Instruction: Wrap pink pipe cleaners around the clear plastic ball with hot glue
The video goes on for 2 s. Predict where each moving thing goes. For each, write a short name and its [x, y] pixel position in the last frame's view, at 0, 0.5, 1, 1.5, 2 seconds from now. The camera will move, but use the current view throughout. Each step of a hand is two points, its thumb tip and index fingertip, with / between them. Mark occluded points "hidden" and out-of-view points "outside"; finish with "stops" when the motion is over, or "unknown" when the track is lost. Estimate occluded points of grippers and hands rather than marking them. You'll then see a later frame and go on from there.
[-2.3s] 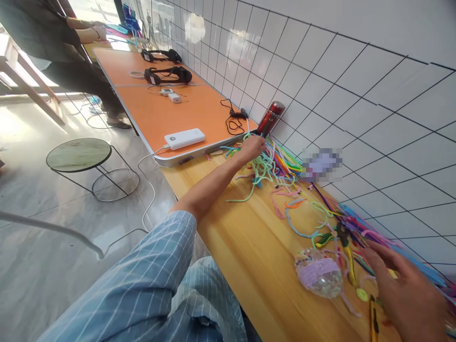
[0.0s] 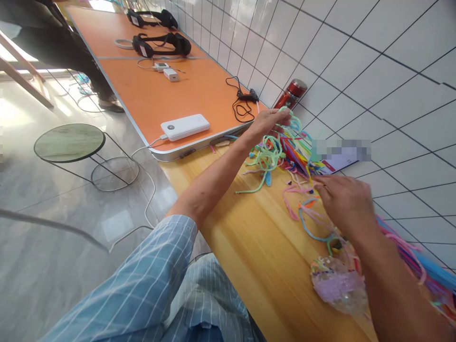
tangle of light green pipe cleaners: [271, 150] [273, 153] [278, 152] [281, 151] [272, 149]
short pale pink pipe cleaner: hidden hidden [289, 168] [324, 169] [422, 158]
small light blue piece: [268, 178] [268, 178] [281, 175] [319, 178] [309, 196]
left hand: [290, 109]/[291, 120] [297, 124]/[296, 132] unknown
right hand: [317, 183]/[313, 180] [278, 172]/[274, 172] [285, 170]/[287, 172] [331, 165]/[336, 168] [404, 182]/[422, 185]

